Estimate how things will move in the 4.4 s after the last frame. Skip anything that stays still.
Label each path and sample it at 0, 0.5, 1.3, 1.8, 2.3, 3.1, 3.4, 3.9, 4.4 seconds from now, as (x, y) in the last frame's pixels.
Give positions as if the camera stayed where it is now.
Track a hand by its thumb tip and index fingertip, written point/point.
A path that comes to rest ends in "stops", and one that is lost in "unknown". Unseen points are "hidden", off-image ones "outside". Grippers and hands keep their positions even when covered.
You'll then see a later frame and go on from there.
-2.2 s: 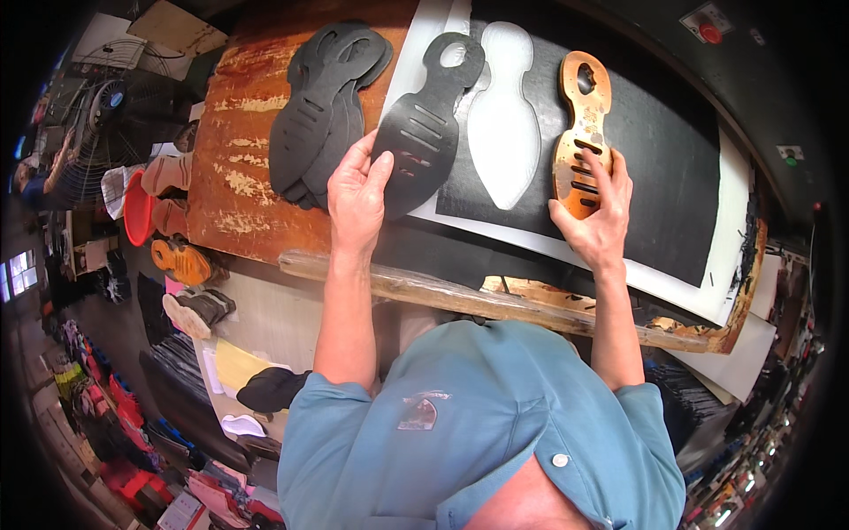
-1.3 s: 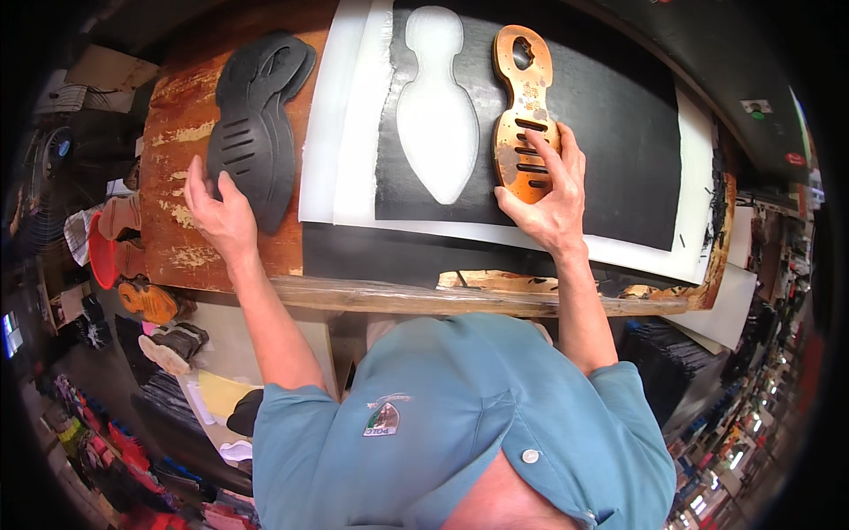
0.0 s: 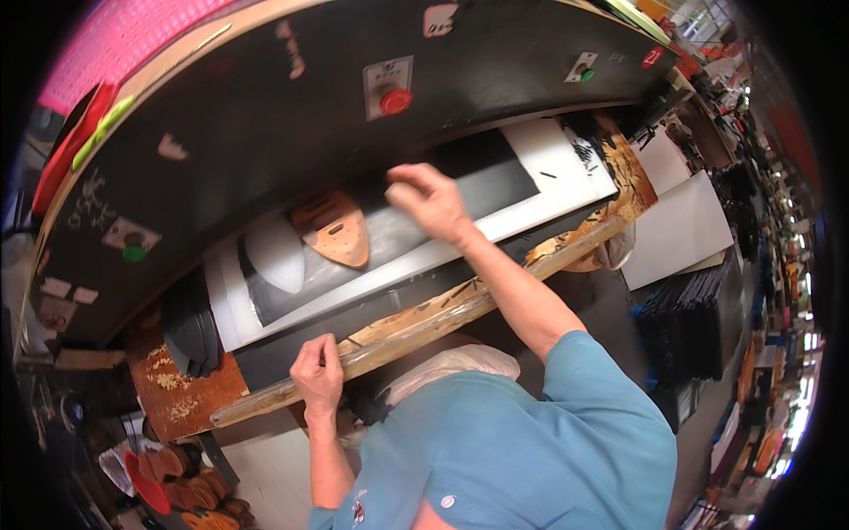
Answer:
orange sole-shaped cutting die: (332, 223) (332, 223) (332, 223) (332, 223) (386, 270) (416, 261) (421, 259) (434, 244) (428, 240)
black slotted sole cutout: hidden hidden hidden hidden hidden (372, 402) (287, 441) outside outside
worn wooden sliding press table: (398, 302) (437, 278) (406, 289) (400, 358) (426, 431) stops
left hand: (329, 340)/(328, 338) (316, 328)/(313, 331) (316, 321)/(313, 333) (363, 387)/(362, 394) (385, 391)/(372, 376) (369, 419)/(375, 423) (291, 465)/(287, 458) (310, 454)/(286, 450) (327, 449)/(317, 443)
right hand: (400, 194)/(395, 175) (607, 131)/(599, 137) (518, 222)/(525, 234) (518, 272)/(516, 279) (405, 383)/(390, 335) (459, 378)/(430, 331) (464, 377)/(433, 331) (461, 363)/(454, 319) (458, 355)/(459, 312)

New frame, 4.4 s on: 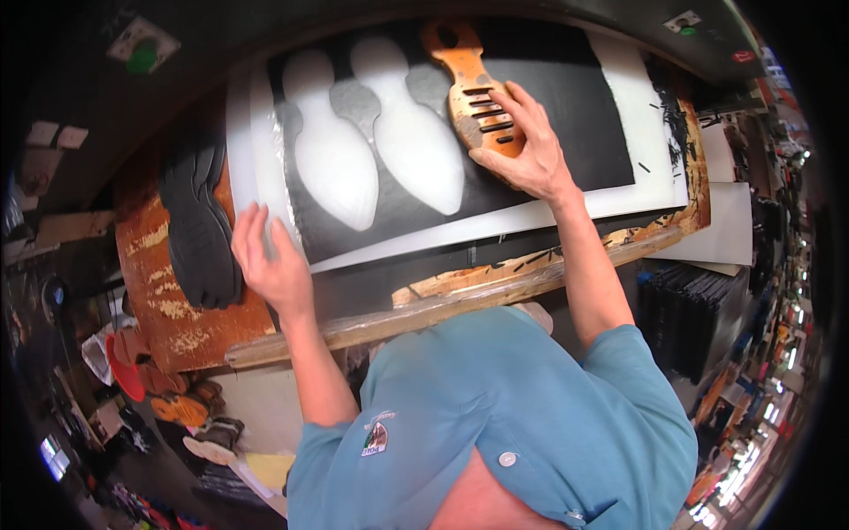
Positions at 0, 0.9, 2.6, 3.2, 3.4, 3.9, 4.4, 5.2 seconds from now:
orange sole-shaped cutting die: (478, 95) hidden (494, 183) (555, 232) (571, 228) (573, 222) (571, 224) (571, 194)
black slotted sole cutout: hidden hidden hidden (528, 246) (528, 246) (513, 237) (235, 316) (204, 291)
worn wooden sliding press table: (418, 276) (510, 203) (503, 382) stops
left hand: (280, 224)/(271, 212) (407, 242)/(402, 245) (474, 274)/(470, 265) (541, 313)/(518, 284) (555, 299)/(530, 263) (508, 269)/(493, 263) (243, 373)/(236, 362) (231, 372)/(215, 368)
right hand: (482, 154)/(494, 99) (736, 124)/(726, 119) (510, 256)/(527, 190) (583, 296)/(566, 220) (603, 285)/(576, 216) (608, 272)/(578, 212) (610, 274)/(581, 214) (574, 266)/(580, 212)

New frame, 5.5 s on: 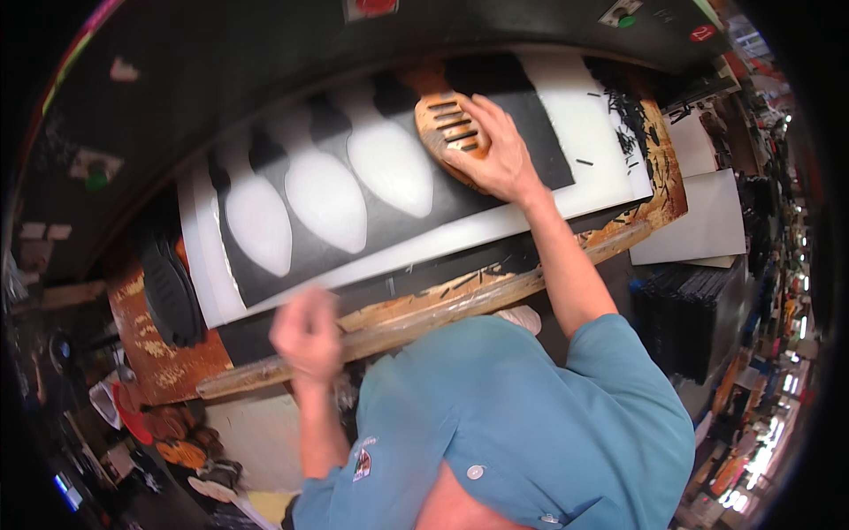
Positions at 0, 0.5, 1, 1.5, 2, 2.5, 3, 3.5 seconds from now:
orange sole-shaped cutting die: (448, 119) (442, 166) (442, 166) (442, 166) (442, 166) (442, 166) (458, 173) (502, 182)
worn wooden sliding press table: (405, 289) (452, 263) (484, 259) (474, 249) (481, 286) (457, 369) (428, 358) (428, 358)
left hand: (318, 299)/(315, 289) (395, 293)/(395, 294) (372, 283)/(366, 287) (364, 277)/(355, 283) (398, 320)/(390, 325) (438, 379)/(437, 385) (418, 227)/(413, 201) (517, 260)/(500, 228)
right hand: (452, 157)/(467, 106) (626, 98)/(615, 95) (564, 214)/(568, 222) (550, 213)/(554, 221) (576, 234)/(574, 237) (603, 236)/(611, 216) (468, 261)/(476, 195) (523, 240)/(509, 184)

